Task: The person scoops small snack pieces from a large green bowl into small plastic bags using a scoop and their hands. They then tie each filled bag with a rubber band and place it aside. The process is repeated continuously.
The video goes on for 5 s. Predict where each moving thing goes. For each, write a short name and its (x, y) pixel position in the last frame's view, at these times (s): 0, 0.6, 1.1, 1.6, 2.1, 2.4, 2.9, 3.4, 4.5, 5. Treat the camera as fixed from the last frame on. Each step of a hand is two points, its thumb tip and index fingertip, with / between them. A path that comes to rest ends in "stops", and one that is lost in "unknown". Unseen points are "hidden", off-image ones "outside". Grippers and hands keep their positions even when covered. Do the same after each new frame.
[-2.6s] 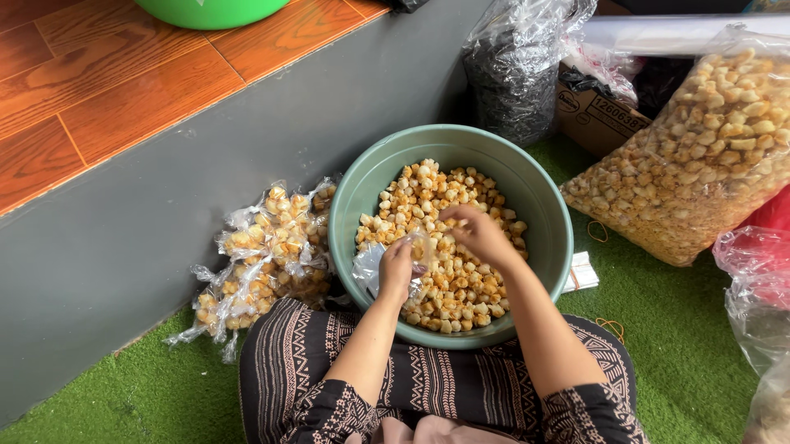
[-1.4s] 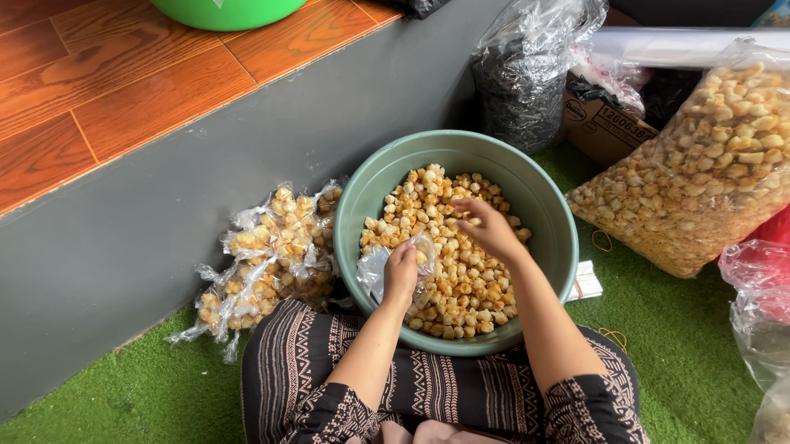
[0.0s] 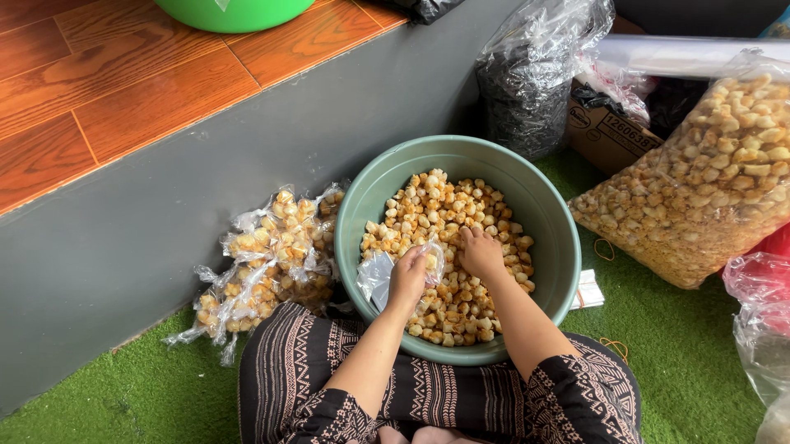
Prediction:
small clear plastic bag: (430, 261) (426, 259) (426, 260) (425, 258) (420, 252) (423, 253) (452, 258) (462, 265) (457, 264) (383, 233)
left hand: (424, 255)/(426, 246) (419, 251)/(418, 241) (420, 249)/(419, 240) (419, 247)/(418, 237) (409, 244)/(422, 239) (412, 245)/(423, 236) (444, 254)/(453, 242) (460, 290)/(461, 290) (459, 265)/(465, 288) (391, 230)/(397, 227)
right hand: (459, 252)/(461, 228) (454, 243)/(441, 219) (455, 253)/(449, 234) (451, 252)/(452, 237) (434, 250)/(427, 227) (432, 261)/(423, 236) (461, 273)/(453, 268) (467, 249)/(462, 248) (457, 235)/(452, 232) (409, 283)/(410, 280)

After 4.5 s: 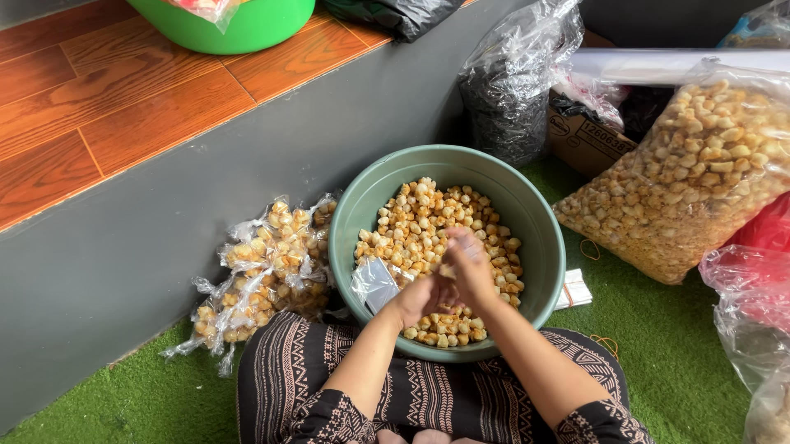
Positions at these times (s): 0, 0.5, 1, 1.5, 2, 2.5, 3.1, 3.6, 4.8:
small clear plastic bag: (449, 269) (377, 242) (429, 272) (431, 272) (422, 266) (415, 263) (421, 268) (379, 251) hidden
left hand: (451, 271)/(459, 293) (384, 239)/(390, 236) (430, 266)/(441, 265) (434, 268)/(431, 256) (423, 262)/(418, 246) (417, 264)/(412, 248) (426, 268)/(424, 266) (358, 241)/(368, 241) (414, 270)/(408, 247)
right hand: (448, 241)/(443, 238) (404, 290)/(405, 287) (429, 257)/(430, 258) (424, 257)/(420, 260) (422, 265)/(419, 263) (417, 264)/(418, 254) (425, 281)/(423, 260) (413, 285)/(412, 260) (433, 263)/(421, 249)

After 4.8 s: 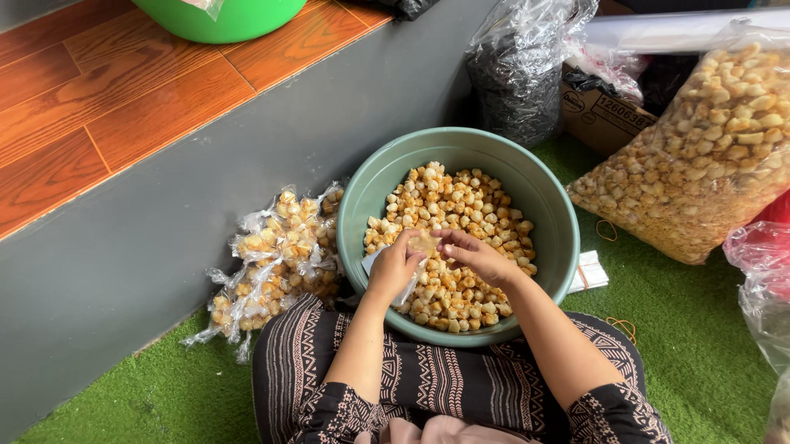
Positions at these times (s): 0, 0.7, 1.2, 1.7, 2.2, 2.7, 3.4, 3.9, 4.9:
small clear plastic bag: (422, 247) (432, 274) (437, 255) (426, 240) (426, 243) (421, 250) (422, 250) (418, 248) (405, 244)
left hand: (425, 256)/(419, 233) (446, 264)/(434, 222) (439, 254)/(432, 258) (425, 240)/(422, 251) (424, 248)/(410, 233) (417, 250)/(413, 237) (412, 245)/(421, 233) (414, 240)/(416, 231) (394, 236)/(405, 230)
right hand: (444, 249)/(432, 235) (445, 245)/(437, 244) (441, 251)/(447, 253) (436, 254)/(452, 262) (435, 259)/(435, 243) (436, 260)/(436, 229) (438, 248)/(436, 237) (458, 243)/(456, 226) (436, 245)/(435, 236)

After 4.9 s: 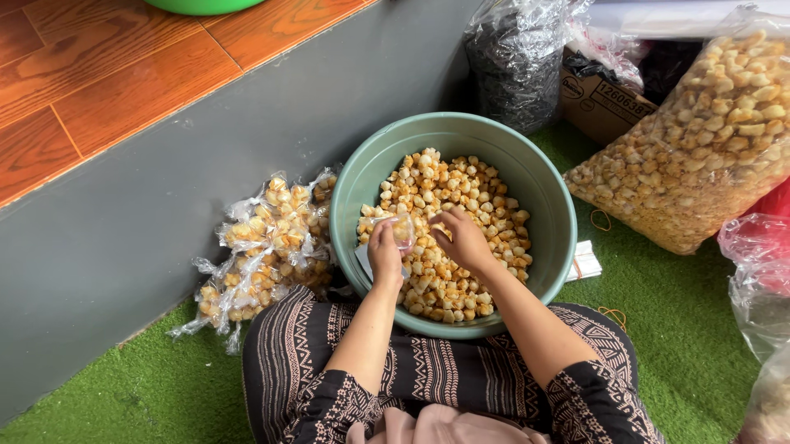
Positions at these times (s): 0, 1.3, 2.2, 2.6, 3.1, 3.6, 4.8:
small clear plastic bag: (397, 232) (390, 228) (425, 246) (421, 244) (436, 237) (452, 248) (446, 234)
left hand: (387, 224)/(398, 218) (382, 224)/(394, 217) (414, 235)/(428, 232) (409, 232)/(420, 225) (420, 233)/(416, 207) (451, 271)/(455, 268) (440, 237)/(458, 250)
right hand: (430, 234)/(429, 224) (439, 255)/(449, 250) (440, 234)/(436, 218) (435, 246)/(428, 229) (445, 243)/(436, 233) (455, 234)/(449, 230) (446, 219)/(443, 214)

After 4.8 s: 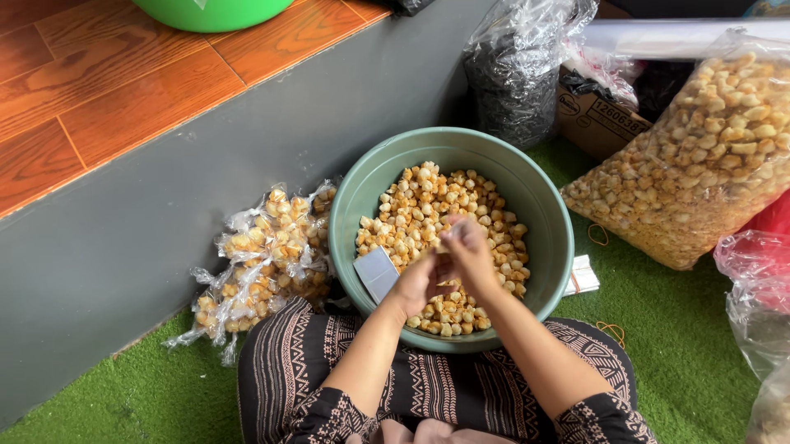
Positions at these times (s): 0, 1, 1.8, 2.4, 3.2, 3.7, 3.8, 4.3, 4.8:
small clear plastic bag: (444, 247) (426, 243) (433, 256) (439, 258) (444, 257) (435, 261) (422, 258) (445, 254) (252, 213)
left hand: (439, 250)/(457, 263) (416, 252)/(415, 246) (437, 257)/(432, 239) (443, 252)/(440, 231) (440, 253)/(434, 247) (433, 255)/(432, 256) (418, 246)/(417, 250) (446, 260)/(430, 239) (302, 225)/(246, 237)
right hand: (444, 232)/(442, 226) (425, 258)/(423, 254) (424, 238)/(423, 244) (438, 258)/(439, 258) (443, 248)/(443, 227) (428, 273)/(433, 260) (424, 272)/(431, 267) (450, 246)/(444, 237) (454, 249)/(452, 237)

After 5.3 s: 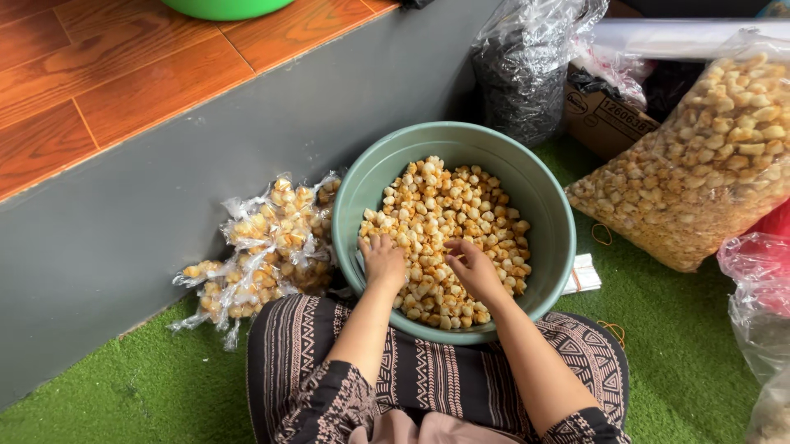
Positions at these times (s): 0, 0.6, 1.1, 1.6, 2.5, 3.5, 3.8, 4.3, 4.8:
small clear plastic bag: hidden hidden hidden hidden (434, 252) (448, 254) (456, 259) (455, 248) (428, 252)
stack of empty plastic bags: (365, 263) (398, 232) (385, 233) (376, 212) stops
left hand: (396, 266)/(400, 258) (381, 225)/(384, 224) (367, 228)/(371, 220) (364, 216)/(367, 213) (409, 229)/(406, 236) (441, 254)/(440, 247) (453, 261)/(447, 245) (448, 256)/(440, 236) (414, 244)/(415, 226)
right hand: (447, 257)/(446, 245) (443, 260)/(442, 251) (443, 261)/(442, 252) (441, 262)/(441, 253) (459, 242)/(455, 243) (439, 263)/(451, 260) (461, 247)/(467, 244) (464, 252)/(465, 234) (442, 294)/(427, 276)

